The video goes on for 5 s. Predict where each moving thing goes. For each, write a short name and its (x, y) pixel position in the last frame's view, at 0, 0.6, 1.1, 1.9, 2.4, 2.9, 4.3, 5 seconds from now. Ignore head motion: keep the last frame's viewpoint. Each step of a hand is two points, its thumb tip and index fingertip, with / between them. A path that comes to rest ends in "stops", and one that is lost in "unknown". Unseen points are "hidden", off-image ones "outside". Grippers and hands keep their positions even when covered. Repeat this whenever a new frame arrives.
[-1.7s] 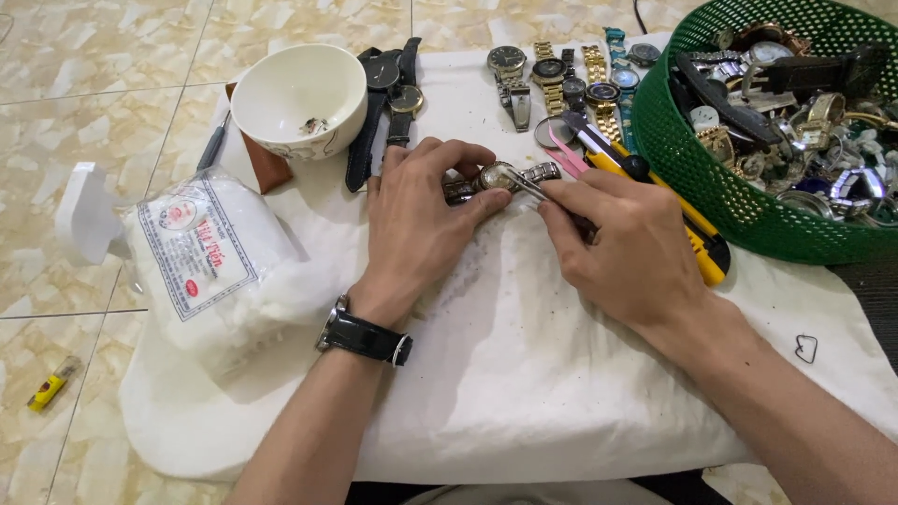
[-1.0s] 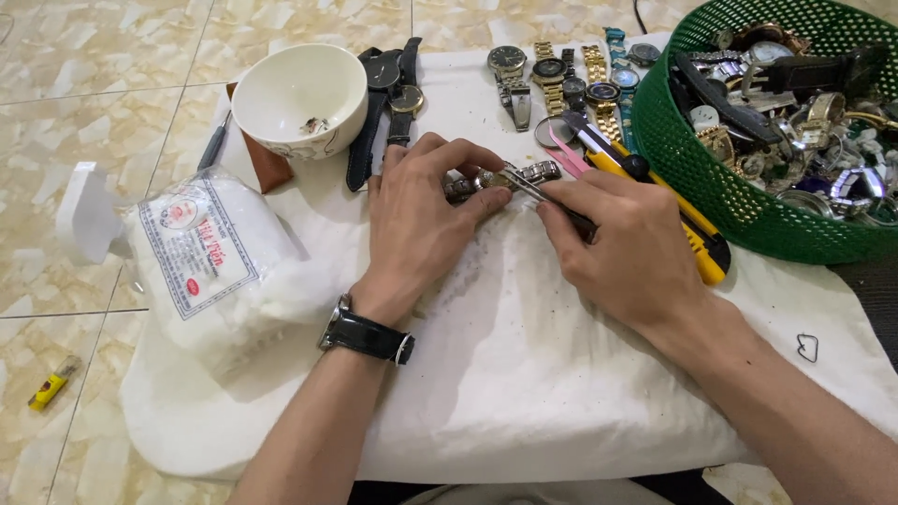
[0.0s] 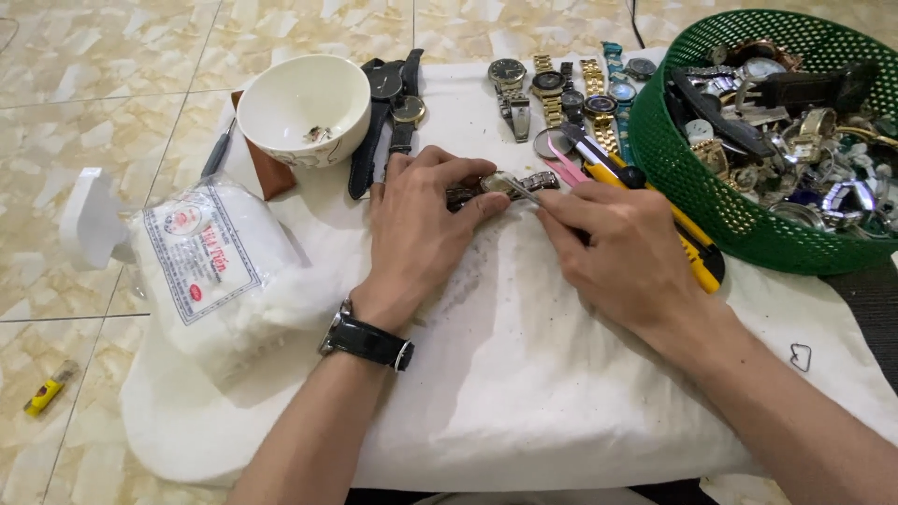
right hand: (542, 206)/(531, 196) (531, 214)/(526, 211) (539, 212)/(529, 196) (533, 216)/(522, 228) (534, 213)/(541, 236) (538, 216)/(550, 246) (533, 213)/(534, 249) (543, 210)/(544, 242)

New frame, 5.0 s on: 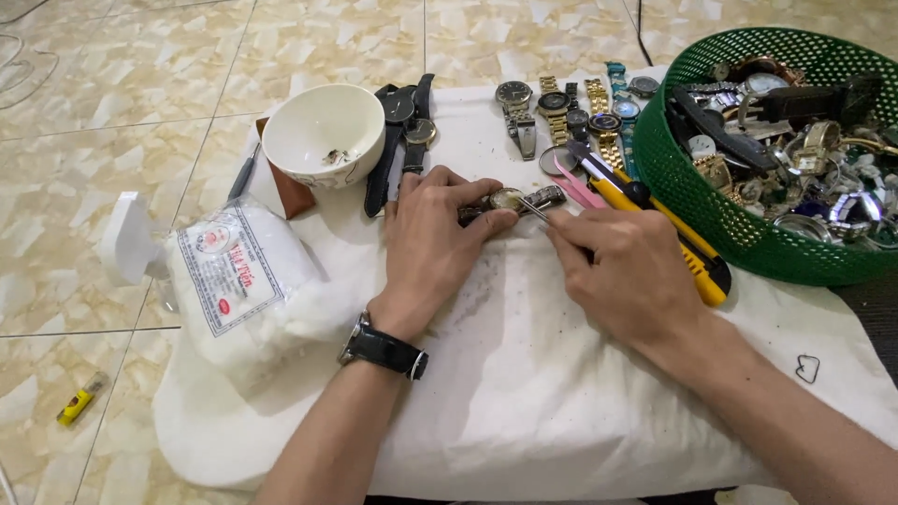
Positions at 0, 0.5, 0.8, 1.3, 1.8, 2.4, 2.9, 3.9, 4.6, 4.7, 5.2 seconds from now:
metal tweezers: (546, 219) (543, 231) (555, 218) (547, 225) (536, 227) (540, 226) (538, 228) (550, 233) (567, 231) (566, 232) (552, 223)
right hand: (550, 227)/(552, 257) (546, 243)/(563, 287) (549, 233)/(554, 280) (549, 235)/(565, 278) (540, 225)/(540, 251) (545, 233)/(537, 229) (543, 234)/(540, 235) (558, 244)/(546, 232) (569, 241)/(568, 240) (569, 241)/(565, 233) (557, 232)/(546, 217)

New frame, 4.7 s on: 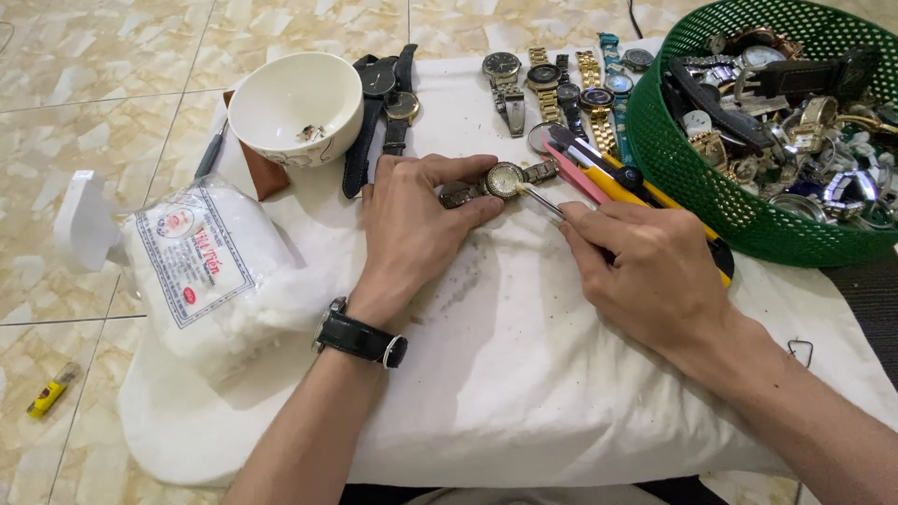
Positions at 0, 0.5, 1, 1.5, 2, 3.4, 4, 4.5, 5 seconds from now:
metal tweezers: (557, 212) (543, 203) (547, 203) (536, 209) (545, 198) (538, 200) (540, 182) (535, 189) (535, 191)
left hand: (503, 199)/(491, 158) (503, 199)/(491, 159) (505, 199)/(496, 161) (505, 199)/(496, 165) (505, 199)/(496, 163) (505, 195)/(477, 142) (505, 194)/(477, 143) stops
right hand: (560, 222)/(556, 213) (547, 212)/(536, 196) (549, 216)/(539, 206) (536, 224)/(532, 230) (546, 215)/(541, 195) (538, 203)/(526, 204) (545, 192)/(539, 179) (537, 198)/(531, 186) (539, 208)/(526, 195)

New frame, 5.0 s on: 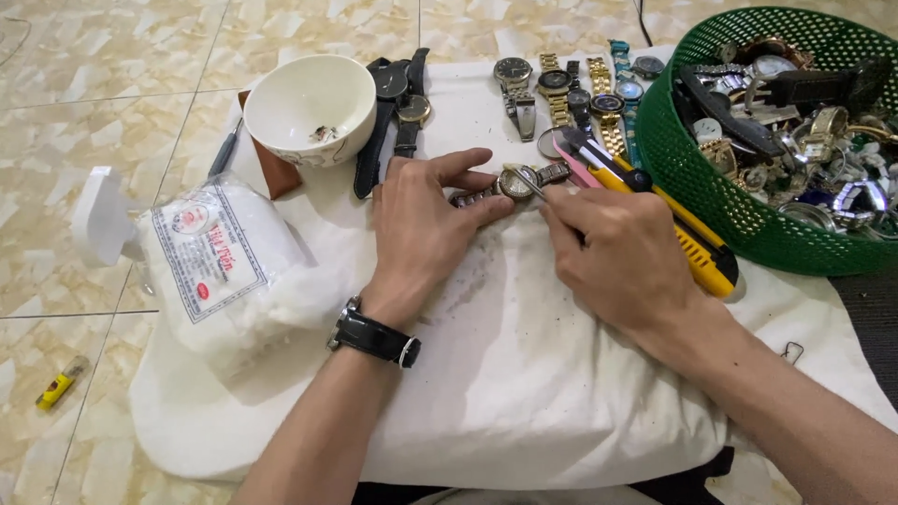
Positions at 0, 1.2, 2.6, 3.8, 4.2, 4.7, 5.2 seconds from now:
silver metal-band wristwatch: (518, 182) (516, 181) (509, 188) (503, 181) (497, 173) stops
left hand: (516, 199)/(488, 152) (516, 204)/(494, 206) (520, 207)/(495, 195) (511, 199)/(493, 175) (499, 191)/(474, 159) (492, 192)/(472, 196) (489, 188)/(471, 192)

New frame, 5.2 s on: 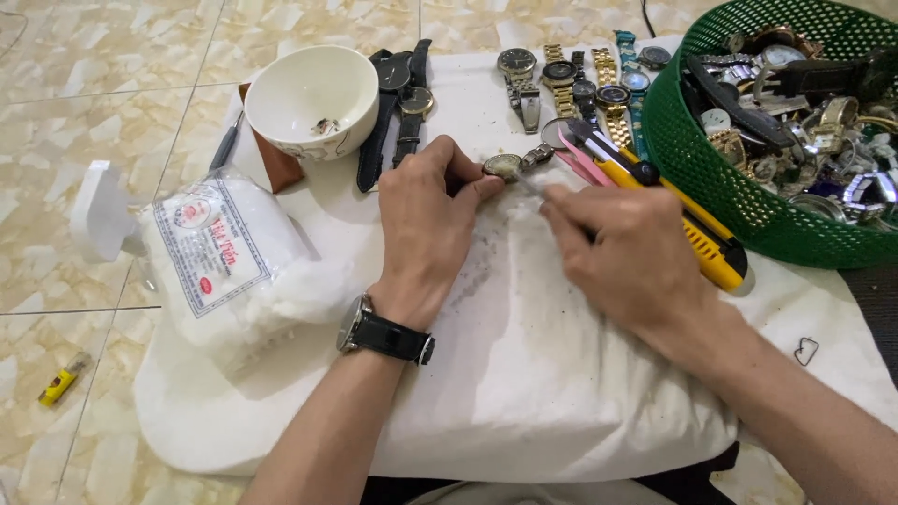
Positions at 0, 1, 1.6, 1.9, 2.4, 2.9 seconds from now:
metal tweezers: (544, 196) (554, 187) (548, 183) (544, 178) (552, 195) (544, 179)
right hand: (546, 213)/(535, 206) (558, 200)/(550, 183) (552, 196)/(546, 197) (546, 188)/(544, 200) (558, 214)/(547, 225) (549, 190)/(556, 218)

